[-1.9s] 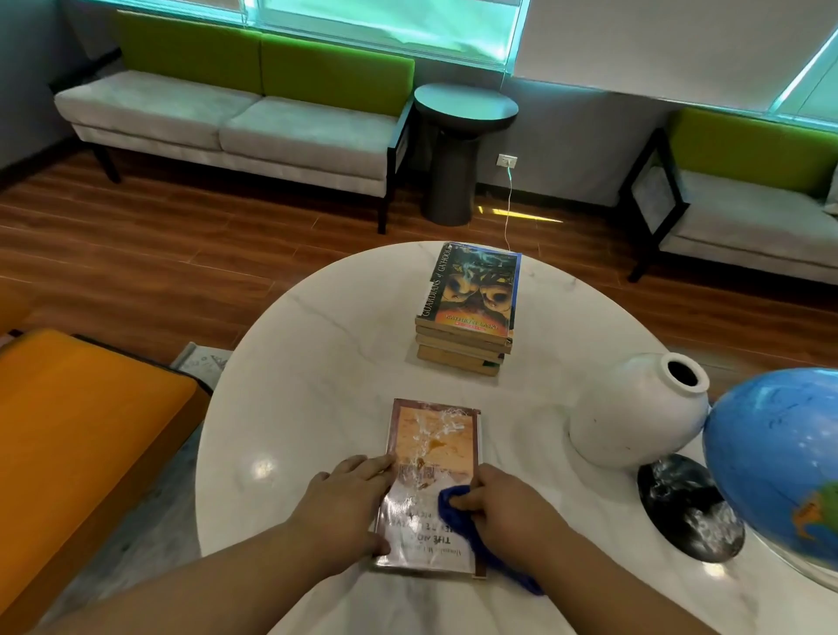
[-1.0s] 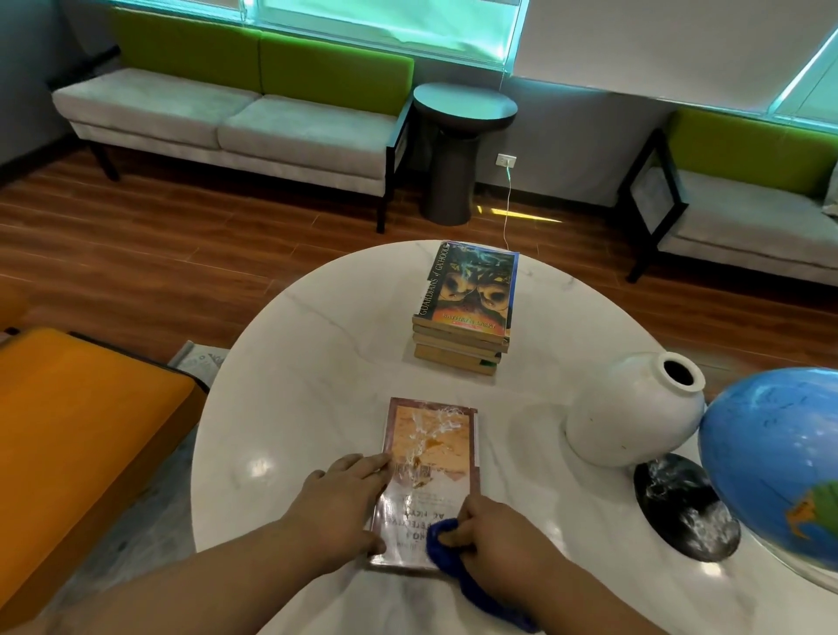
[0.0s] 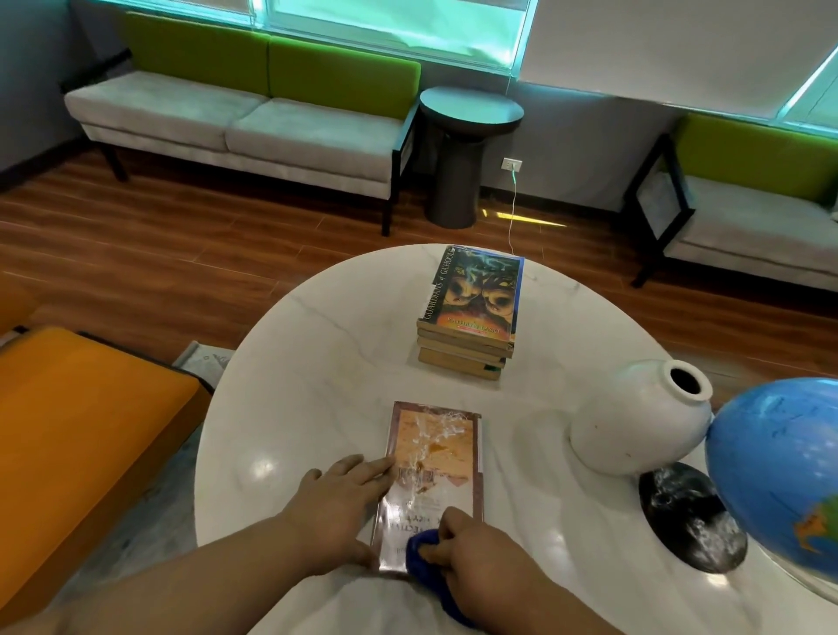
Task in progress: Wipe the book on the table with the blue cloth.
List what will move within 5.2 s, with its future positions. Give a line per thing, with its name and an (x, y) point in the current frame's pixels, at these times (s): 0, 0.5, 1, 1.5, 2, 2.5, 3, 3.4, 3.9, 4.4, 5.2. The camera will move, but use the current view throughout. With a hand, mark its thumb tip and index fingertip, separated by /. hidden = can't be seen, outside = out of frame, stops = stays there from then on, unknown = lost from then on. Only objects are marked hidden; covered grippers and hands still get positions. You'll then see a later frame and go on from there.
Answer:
blue cloth: (429, 571) (398, 571) (403, 573) (456, 552) (438, 562) (445, 548) (417, 563) (406, 561) (398, 546) (444, 541) (451, 527)
right hand: (427, 552)/(427, 548) (391, 550)/(403, 544) (395, 547)/(407, 543) (442, 517)/(452, 517) (432, 531)/(426, 517) (432, 510)/(441, 506) (407, 546)/(424, 545) (391, 530)/(397, 535) (399, 516)/(386, 495) (434, 500)/(440, 498) (439, 486)/(431, 469)

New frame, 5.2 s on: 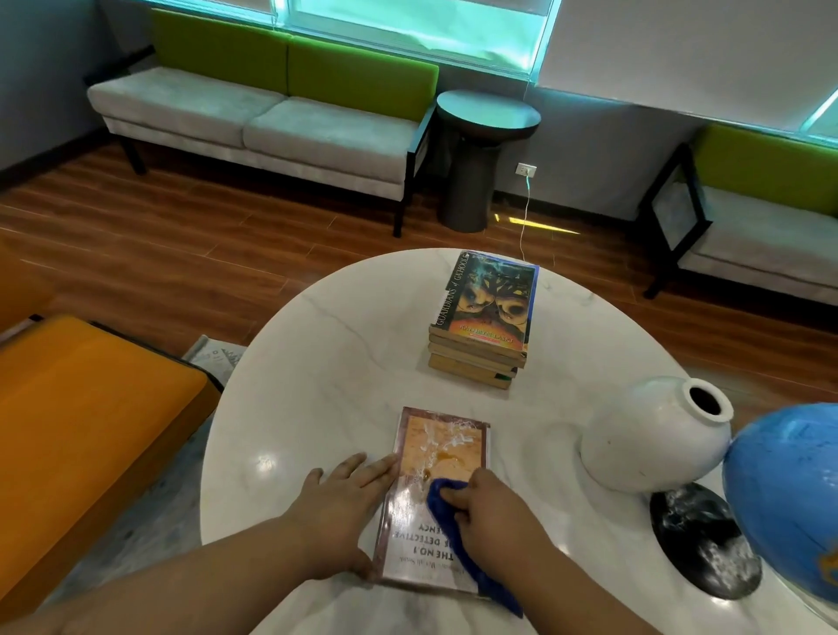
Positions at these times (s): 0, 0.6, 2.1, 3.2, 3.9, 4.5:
blue cloth: (458, 539) (442, 562) (423, 552) (424, 543) (417, 536) (450, 558)
left hand: (380, 571)/(398, 455) (382, 571)/(399, 457) (380, 570)/(397, 456) (380, 569)/(397, 456) (381, 565)/(385, 445) (380, 566)/(376, 448)
right hand: (447, 496)/(439, 479) (439, 531)/(417, 508) (414, 521)/(419, 514) (411, 496)/(417, 492) (397, 483)/(413, 489) (433, 516)/(432, 510)

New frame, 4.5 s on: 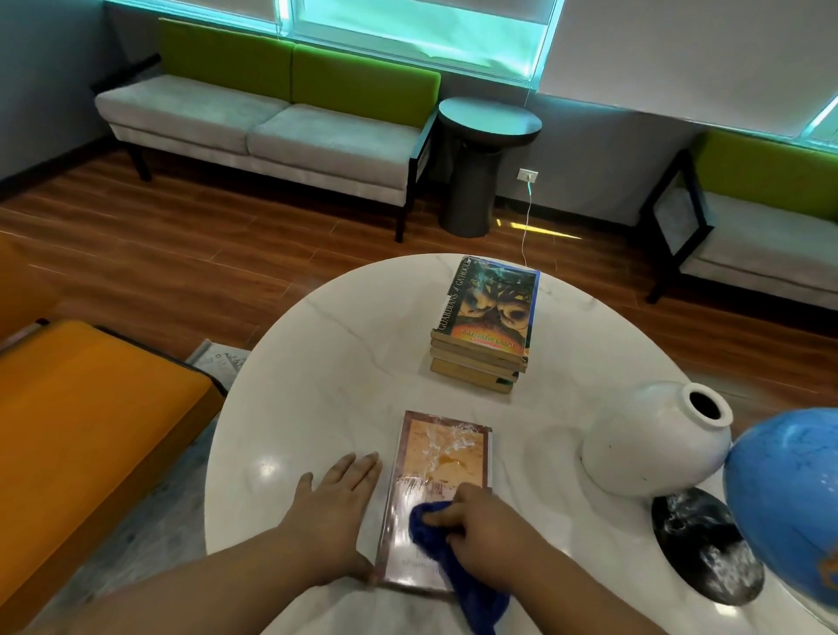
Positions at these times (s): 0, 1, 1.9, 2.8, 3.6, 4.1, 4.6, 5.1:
orange and white paperback book: (437, 501) (440, 503) (416, 490) (424, 480) (438, 489) stops
blue cloth: (452, 560) (522, 579) (498, 490) (476, 530) (436, 515) (439, 497) (429, 522) (483, 541)
left hand: (382, 568)/(378, 451) (406, 467)/(410, 407) (348, 452)/(347, 451) (359, 514)/(379, 403) (395, 555)/(367, 440) stops
right hand: (434, 519)/(434, 513) (517, 540)/(492, 540) (513, 496)/(509, 474) (478, 533)/(476, 505) (434, 518)/(432, 501) (454, 521)/(446, 477) (448, 538)/(424, 502) (478, 514)/(469, 500)

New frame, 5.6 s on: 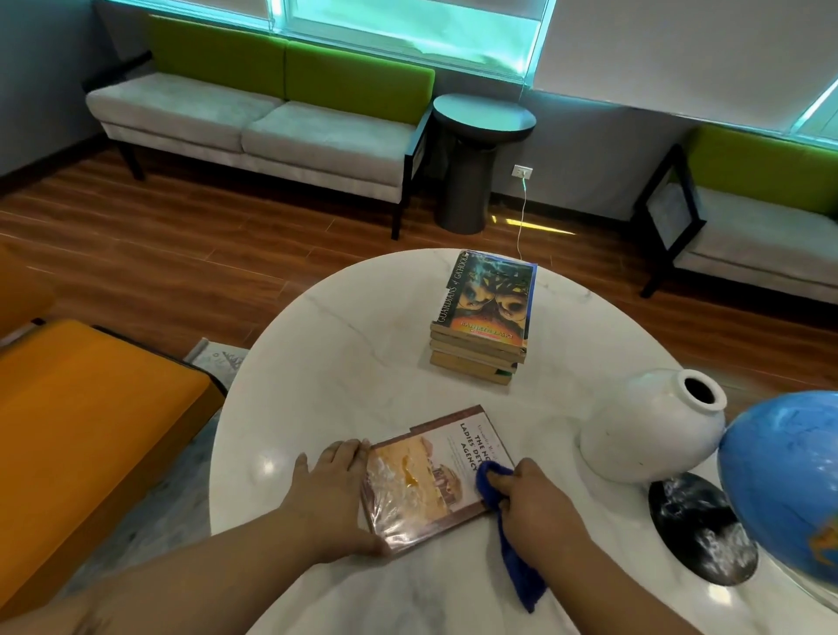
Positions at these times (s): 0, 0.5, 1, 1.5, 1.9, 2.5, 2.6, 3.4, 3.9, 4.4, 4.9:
blue cloth: (505, 534) (425, 519) (441, 525) (435, 532) (442, 525) (416, 485) (432, 494) (427, 488) (417, 512) (396, 511) (391, 524)
left hand: (392, 544)/(366, 434) (392, 543)/(365, 433) (392, 543)/(365, 433) (388, 541)/(367, 435) (384, 525)/(368, 436) (348, 495)/(372, 437) (344, 490)/(372, 435) (362, 478)/(372, 448) (365, 472)/(370, 449) (358, 469)/(370, 445) (359, 467)/(370, 445)
right hand: (501, 496)/(491, 472) (442, 535)/(428, 497) (441, 506)/(428, 479) (443, 516)/(418, 487) (449, 510)/(420, 480) (428, 490)/(407, 456) (437, 488)/(418, 457) (431, 495)/(426, 474) (424, 508)/(415, 490) (402, 515)/(394, 495) (392, 523)/(390, 505)

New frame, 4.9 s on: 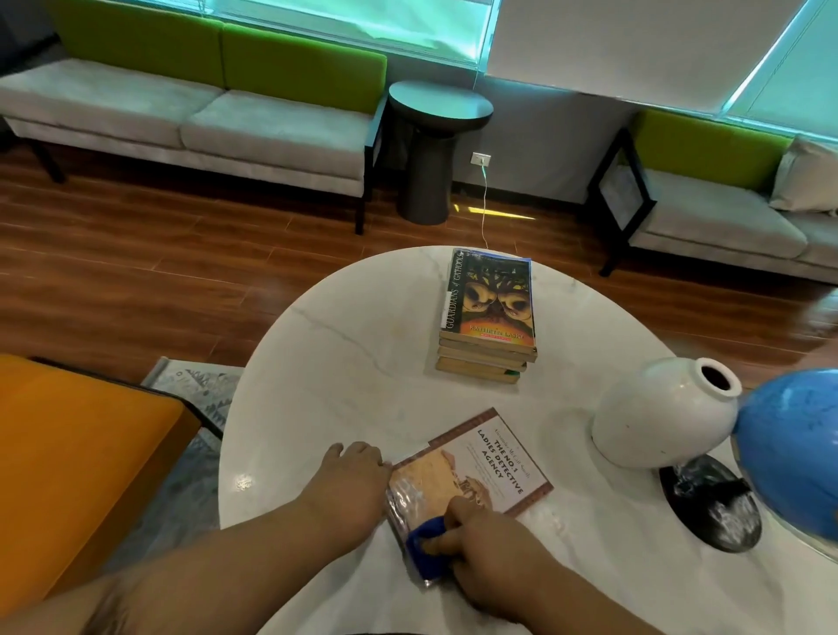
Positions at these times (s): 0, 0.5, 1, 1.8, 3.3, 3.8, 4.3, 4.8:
blue cloth: (427, 547) (423, 535) (446, 549) (452, 512) (432, 508) (469, 512) (468, 511) (514, 525)
left hand: (384, 491)/(389, 464) (379, 486)/(386, 464) (380, 486)/(389, 463) (382, 483)/(390, 466) (383, 482)/(396, 461) (381, 484)/(394, 465) (378, 483)/(388, 469) (412, 519)/(392, 466)
right hand: (429, 546)/(422, 526) (429, 533)/(409, 512) (441, 525)/(424, 503) (444, 489)/(438, 467) (433, 508)/(433, 483) (460, 489)/(453, 468) (456, 491)/(463, 485) (510, 494)/(488, 473)

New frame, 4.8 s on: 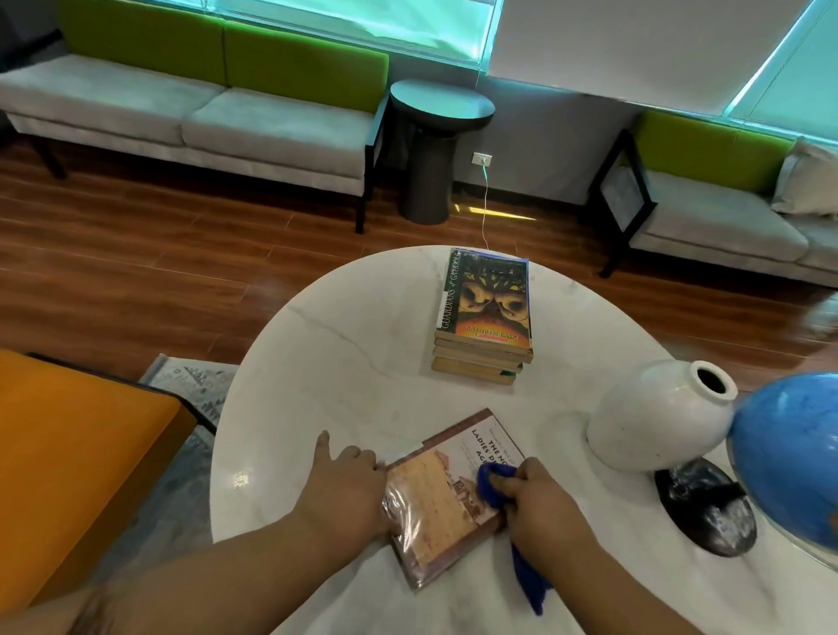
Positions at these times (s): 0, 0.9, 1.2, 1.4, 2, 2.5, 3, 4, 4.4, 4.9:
blue cloth: (508, 526) (501, 484) (406, 497) (407, 516) (412, 503) (390, 511) (385, 499) (416, 489) (438, 489) (396, 558)
left hand: (405, 520)/(387, 466) (405, 526)/(391, 465) (383, 510)/(387, 460) (376, 503)/(384, 455) (362, 479)/(379, 452) (357, 478)/(376, 453) (357, 478)/(379, 464) (385, 491)/(373, 486) (373, 486)/(369, 492) (370, 480)/(371, 481)
right hand: (504, 495)/(484, 474) (493, 440)/(490, 420) (405, 507)/(397, 488) (411, 518)/(401, 496) (409, 515)/(401, 497) (405, 519)/(386, 489) (385, 495)/(389, 480) (415, 494)/(408, 471) (430, 483)/(431, 463) (405, 563)/(389, 564)

